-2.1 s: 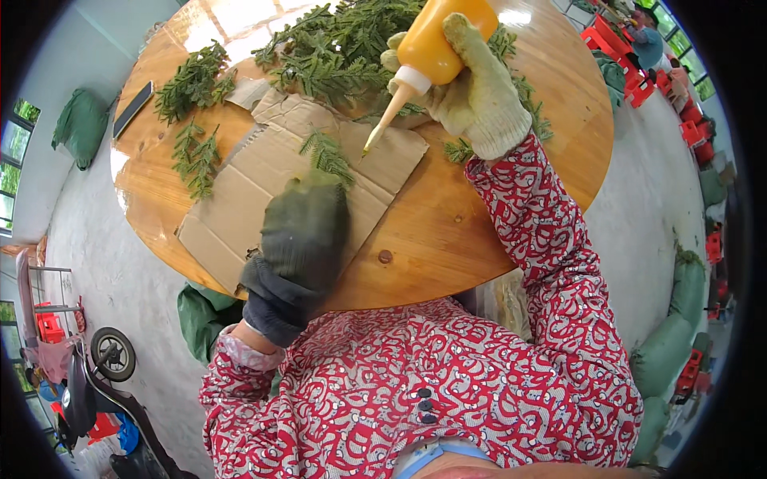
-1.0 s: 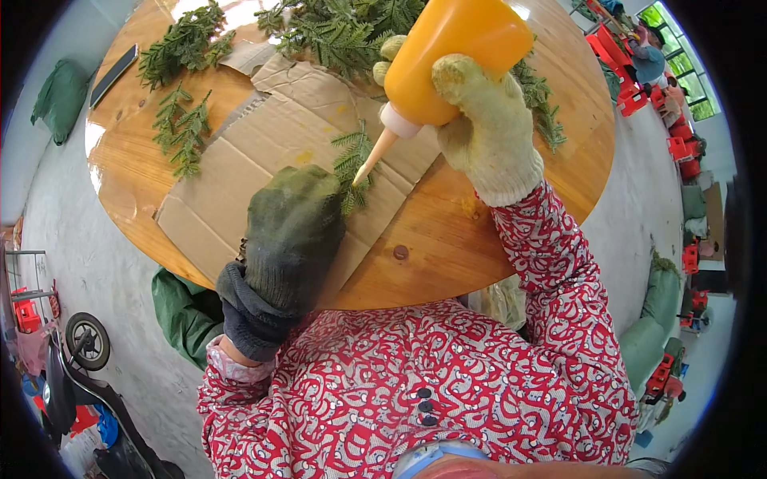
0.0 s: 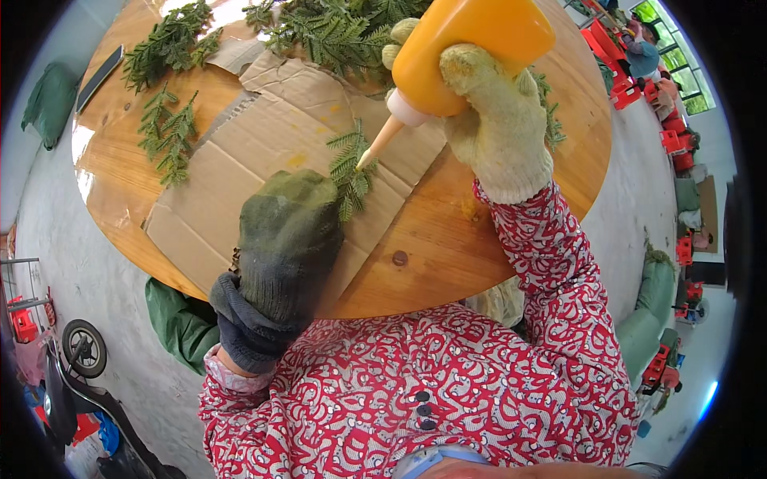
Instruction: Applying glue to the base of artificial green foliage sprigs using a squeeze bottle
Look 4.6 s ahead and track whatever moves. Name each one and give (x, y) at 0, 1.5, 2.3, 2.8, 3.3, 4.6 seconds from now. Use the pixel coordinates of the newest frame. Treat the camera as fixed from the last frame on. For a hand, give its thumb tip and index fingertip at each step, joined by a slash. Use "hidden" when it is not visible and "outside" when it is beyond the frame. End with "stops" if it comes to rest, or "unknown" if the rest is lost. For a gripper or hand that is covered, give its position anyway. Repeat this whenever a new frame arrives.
orange squeeze glue bottle: (464, 50) (476, 44) (479, 39) (480, 38) (467, 45) (526, 21)
green artificial fir sprig: (350, 171) (353, 176) (355, 175) (354, 176) (353, 175) (166, 133)
left hand: (326, 225)/(337, 184) (326, 231)/(340, 192) (328, 234)/(340, 195) (326, 234)/(340, 195) (325, 228)/(338, 194) (135, 164)/(129, 144)
right hand: (465, 56)/(431, 13) (468, 43)/(449, 10) (472, 40)/(458, 10) (469, 37)/(465, 15) (460, 45)/(436, 18) (547, 14)/outside

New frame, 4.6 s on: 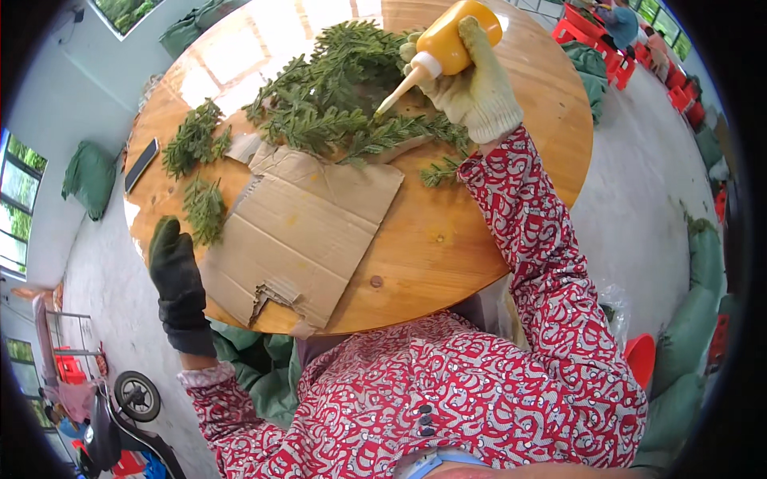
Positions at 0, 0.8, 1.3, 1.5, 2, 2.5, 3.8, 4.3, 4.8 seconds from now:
orange squeeze glue bottle: (453, 42) (459, 39) (450, 44) (438, 43) (415, 60) (400, 72) (359, 114) (365, 110) (358, 117)
green artificial fir sprig: hidden hidden (318, 210) (318, 237) (294, 251) (327, 217) (333, 225) stops
left hand: (184, 236)/(176, 220) (320, 116)/(327, 113) (256, 232)/(270, 213) (256, 266)/(270, 249) (277, 296)/(282, 272) (315, 257)/(325, 228) (353, 312)/(345, 277) stops
right hand: (463, 26)/(436, 27) (473, 22)/(441, 27) (461, 26)/(432, 29) (448, 29)/(419, 31) (428, 36)/(392, 47) (407, 57)/(380, 62) (354, 125)/(337, 100) (359, 119)/(343, 92) (351, 126)/(335, 99)

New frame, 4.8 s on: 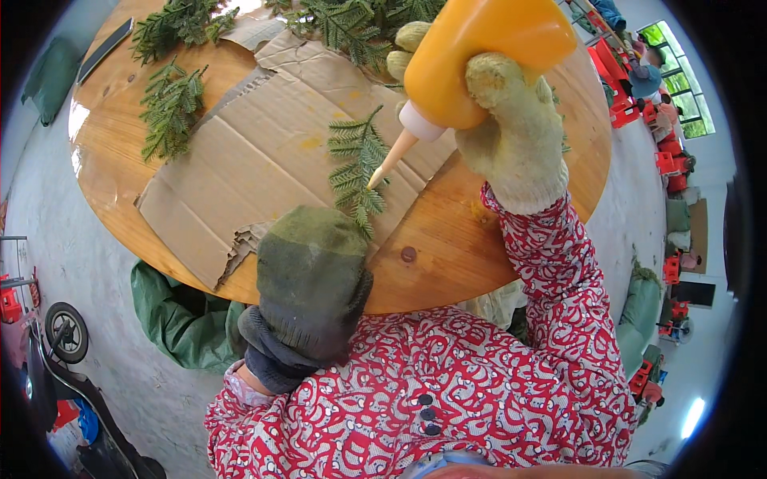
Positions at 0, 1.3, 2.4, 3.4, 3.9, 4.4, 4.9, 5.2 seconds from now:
orange squeeze glue bottle: (482, 59) (484, 42) (498, 35) (496, 34) (508, 34) stops
right hand: (481, 66)/(449, 22) (494, 41)/(463, 0) (505, 34)/(469, 4) (495, 29)/outside (508, 28)/outside (503, 34)/(488, 1) (494, 38)/(476, 4) (499, 29)/outside

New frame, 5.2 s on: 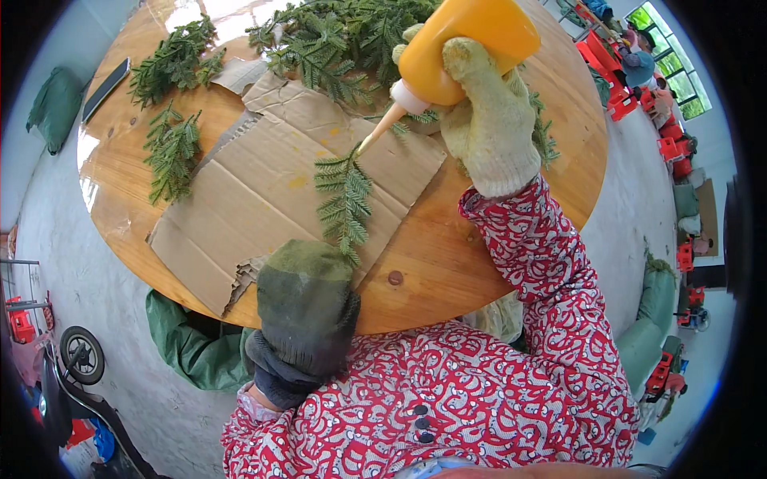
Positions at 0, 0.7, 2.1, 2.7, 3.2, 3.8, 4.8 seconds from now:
orange squeeze glue bottle: (463, 49) (493, 30) (522, 33) (518, 32) (482, 33) (466, 34) (454, 62)
green artificial fir sprig: (344, 204) (324, 174) (172, 146) stops
green artificial fir sprig: hidden (402, 103) (428, 100) (404, 94) (281, 203) (256, 201) (338, 198)
left hand: (343, 297)/(344, 265) (296, 236)/(299, 228) (393, 102)/(386, 99) (351, 97)/(372, 81) (254, 242)/(263, 230) (257, 245)/(267, 213) (320, 253)/(320, 228)
right hand: (454, 45)/(443, 17) (523, 17)/(473, 9) (556, 29)/(512, 16) (548, 24)/(504, 11) (516, 13)/(469, 6) (492, 19)/(441, 15) (458, 54)/(425, 30)

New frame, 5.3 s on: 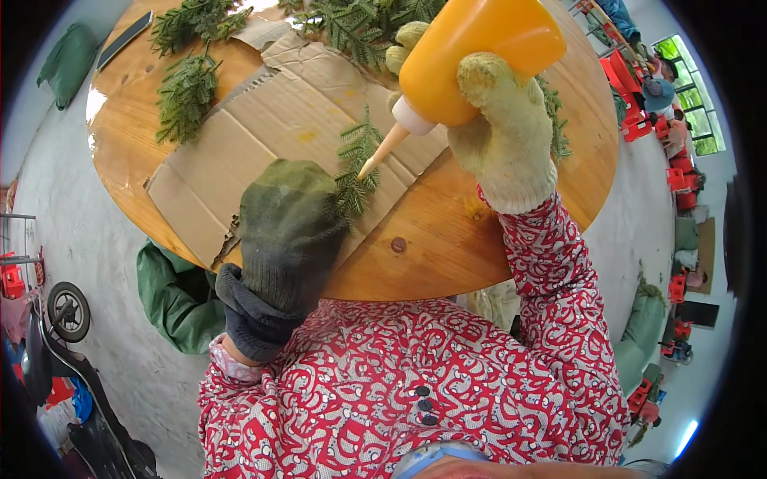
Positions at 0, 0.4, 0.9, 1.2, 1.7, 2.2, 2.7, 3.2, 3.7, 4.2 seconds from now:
orange squeeze glue bottle: (473, 56) (470, 59) (471, 57) (480, 49) (484, 42) (483, 38) (479, 41) (475, 42) (482, 41) (482, 44)
left hand: (331, 217)/(333, 185) (333, 222)/(336, 187) (333, 222)/(335, 186) (332, 221)/(337, 187) (327, 225)/(331, 191) (331, 224)/(334, 188) (333, 229)/(338, 191) stops
right hand: (470, 63)/(436, 15) (479, 60)/(444, 18) (481, 55)/(444, 17) (482, 44)/(444, 8) (492, 27)/(457, 2) (489, 36)/(457, 4) (489, 28)/(457, 7) (497, 19)/(452, 11) (512, 20)/(462, 11) (499, 27)/(461, 16)

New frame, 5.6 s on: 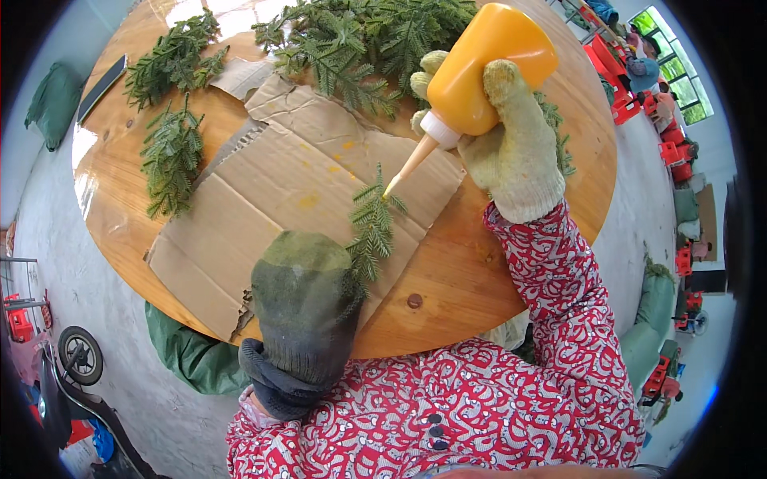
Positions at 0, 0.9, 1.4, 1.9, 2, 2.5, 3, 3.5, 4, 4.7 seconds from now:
orange squeeze glue bottle: (485, 72) (491, 76) (492, 76) (489, 77) (489, 77) (495, 76) stops
left hand: (347, 287)/(346, 263) (348, 290)/(346, 270) (350, 290)/(346, 275) (352, 293)/(349, 276) (352, 294)/(349, 275) (352, 297)/(352, 275) stops
right hand: (491, 67)/(466, 47) (502, 67)/(470, 53) (510, 66)/(473, 56) (502, 68)/(470, 57) (503, 68)/(471, 57) (511, 66)/(475, 49) (510, 66)/(477, 49) (514, 71)/(480, 50) (512, 68)/(475, 46) (510, 66)/(478, 47)

